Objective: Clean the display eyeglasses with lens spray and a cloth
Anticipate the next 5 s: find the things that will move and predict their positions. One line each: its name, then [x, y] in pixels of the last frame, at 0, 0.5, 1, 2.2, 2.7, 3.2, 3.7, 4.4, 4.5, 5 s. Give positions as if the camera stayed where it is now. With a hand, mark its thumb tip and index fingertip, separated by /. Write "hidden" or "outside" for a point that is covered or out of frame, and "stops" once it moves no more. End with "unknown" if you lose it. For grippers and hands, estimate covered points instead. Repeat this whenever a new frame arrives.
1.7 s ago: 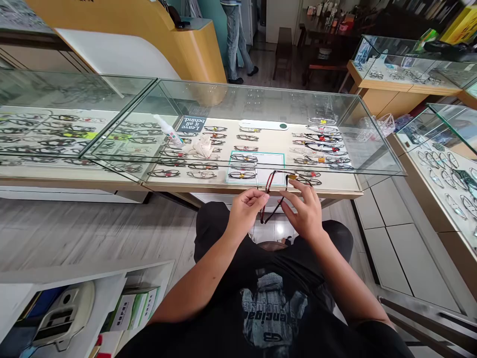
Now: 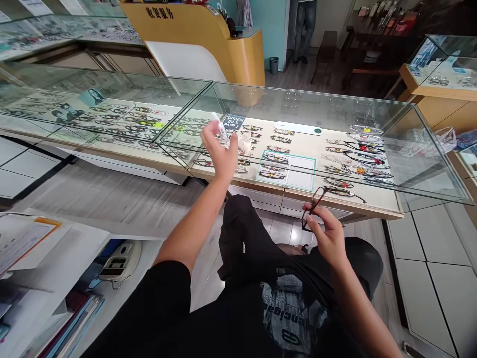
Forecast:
dark red-framed eyeglasses: [312, 209] [325, 211] [316, 209] [318, 206] [320, 205] [312, 209] [315, 201] [325, 205] stops
white lens spray bottle: [221, 128] [218, 123] [259, 172] [299, 212] [292, 191] [296, 192] [297, 207] [207, 114] [213, 112] [222, 115]
left hand: [236, 136]/[222, 125] [231, 124]/[221, 121] [240, 145]/[259, 182] [312, 215]/[290, 219] [308, 202]/[291, 186] [312, 208]/[294, 187] [311, 217]/[296, 201] [221, 121]/[213, 118] [223, 120]/[216, 116] [231, 118]/[221, 121]
right hand: [307, 218]/[303, 209] [320, 220]/[314, 211] [314, 217]/[306, 211] [322, 207]/[309, 207] [326, 204]/[312, 205] [319, 206]/[307, 211] [322, 198]/[308, 197] [328, 208]/[317, 205] stops

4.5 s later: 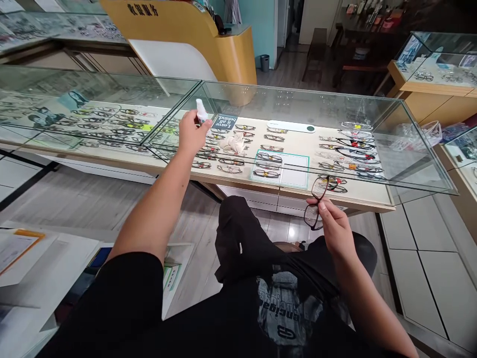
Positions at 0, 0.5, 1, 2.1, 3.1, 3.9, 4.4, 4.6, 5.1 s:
dark red-framed eyeglasses: [317, 202] [318, 202] [311, 200] [319, 204] [321, 203] [312, 193] [311, 191] [313, 188] [318, 190]
white lens spray bottle: [202, 113] [212, 116] [216, 119] stops
beige cleaning cloth: [233, 142] [233, 142] [236, 146] [266, 158] [273, 170] [289, 189] [294, 191] stops
left hand: [214, 120]/[206, 117] [222, 118]/[211, 121] [242, 151]/[238, 144] [258, 141]/[263, 148] [274, 160]/[274, 160] [304, 183]/[297, 162] [294, 173]/[291, 168] [296, 189]/[298, 187] [290, 179]/[292, 183]
right hand: [320, 205]/[309, 202] [320, 202]/[308, 202] [314, 201]/[302, 200] [321, 205]/[309, 206] [324, 205]/[311, 205] [316, 196]/[299, 198] [316, 192]/[300, 194] [316, 190]/[304, 192] [321, 190]/[310, 190]

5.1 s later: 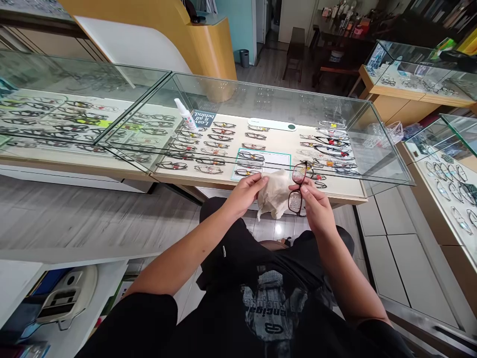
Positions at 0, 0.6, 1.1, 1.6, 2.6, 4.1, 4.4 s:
dark red-framed eyeglasses: [298, 188] [288, 193] stops
beige cleaning cloth: [274, 193] [278, 183] [277, 187] [279, 187] [278, 186] [278, 191] [279, 191]
left hand: [270, 178]/[273, 182] [270, 175]/[278, 178] [284, 181]/[282, 184] [286, 182]/[283, 185] [289, 188]/[286, 187] [281, 176]/[274, 178] [284, 181]/[275, 180]
right hand: [301, 188]/[291, 188] [290, 193]/[281, 197] [285, 196]/[276, 200] [288, 195]/[278, 198] [289, 198]/[278, 204] stops

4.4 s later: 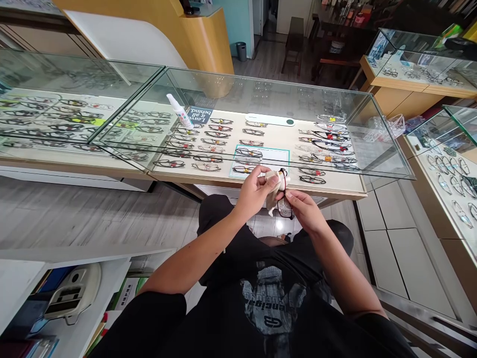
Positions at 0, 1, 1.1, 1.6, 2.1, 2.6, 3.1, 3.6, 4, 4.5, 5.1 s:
left hand: [280, 178]/[272, 177] [284, 188]/[280, 189] [285, 189]/[281, 188] [275, 184]/[281, 183] [281, 191]/[283, 184] [284, 181]/[283, 186] [283, 178]/[283, 188] [291, 188]/[285, 188] [280, 178]/[283, 185] [267, 188]/[280, 171] [288, 186]/[281, 178]

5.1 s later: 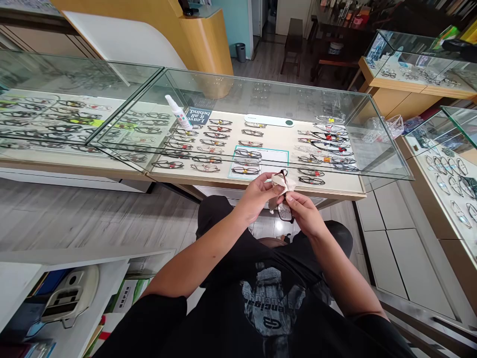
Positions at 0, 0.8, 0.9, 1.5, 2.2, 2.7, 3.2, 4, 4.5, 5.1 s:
beige cleaning cloth: [279, 186] [280, 184] [280, 185] [282, 186] [278, 187] [275, 190] [272, 193] [276, 190] [276, 189] [277, 193]
left hand: [287, 187]/[280, 179] [286, 181]/[276, 191] [286, 183]/[272, 188] [286, 188]/[283, 190] [286, 195]/[280, 185] [281, 188]/[278, 186] [277, 178]/[275, 188] [281, 187]/[279, 187] [279, 180]/[277, 187] [277, 185]/[276, 192]

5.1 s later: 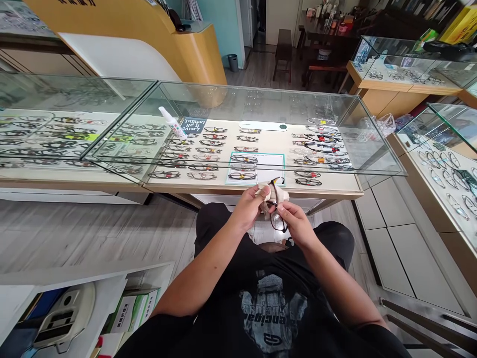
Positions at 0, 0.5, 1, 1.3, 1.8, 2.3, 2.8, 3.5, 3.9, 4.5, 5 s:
dark red-framed eyeglasses: [277, 205] [274, 208] [274, 207] [277, 203] [283, 191] [282, 191] [283, 190] [287, 187] [290, 185] [289, 184] [285, 187]
beige cleaning cloth: [274, 196] [272, 197] [271, 196] [271, 193] [273, 208] [276, 207] [278, 207] [279, 203] [280, 204] [279, 207] [276, 207]
left hand: [273, 188]/[272, 195] [271, 185]/[271, 195] [271, 183]/[271, 193] [259, 179]/[266, 185] [272, 197]/[278, 204] [283, 198]/[284, 196] [284, 197]/[285, 197] [285, 192]/[285, 195] [290, 197]/[289, 197] [286, 199]/[288, 197] [284, 196]/[284, 195]
right hand: [277, 206]/[269, 214] [275, 208]/[268, 215] [275, 206]/[267, 213] [281, 203]/[271, 210] [287, 190]/[276, 192] [284, 193]/[274, 198] [285, 191]/[274, 195] [288, 190]/[276, 192] [291, 186]/[280, 188] [292, 187]/[280, 189] [287, 191]/[276, 192]

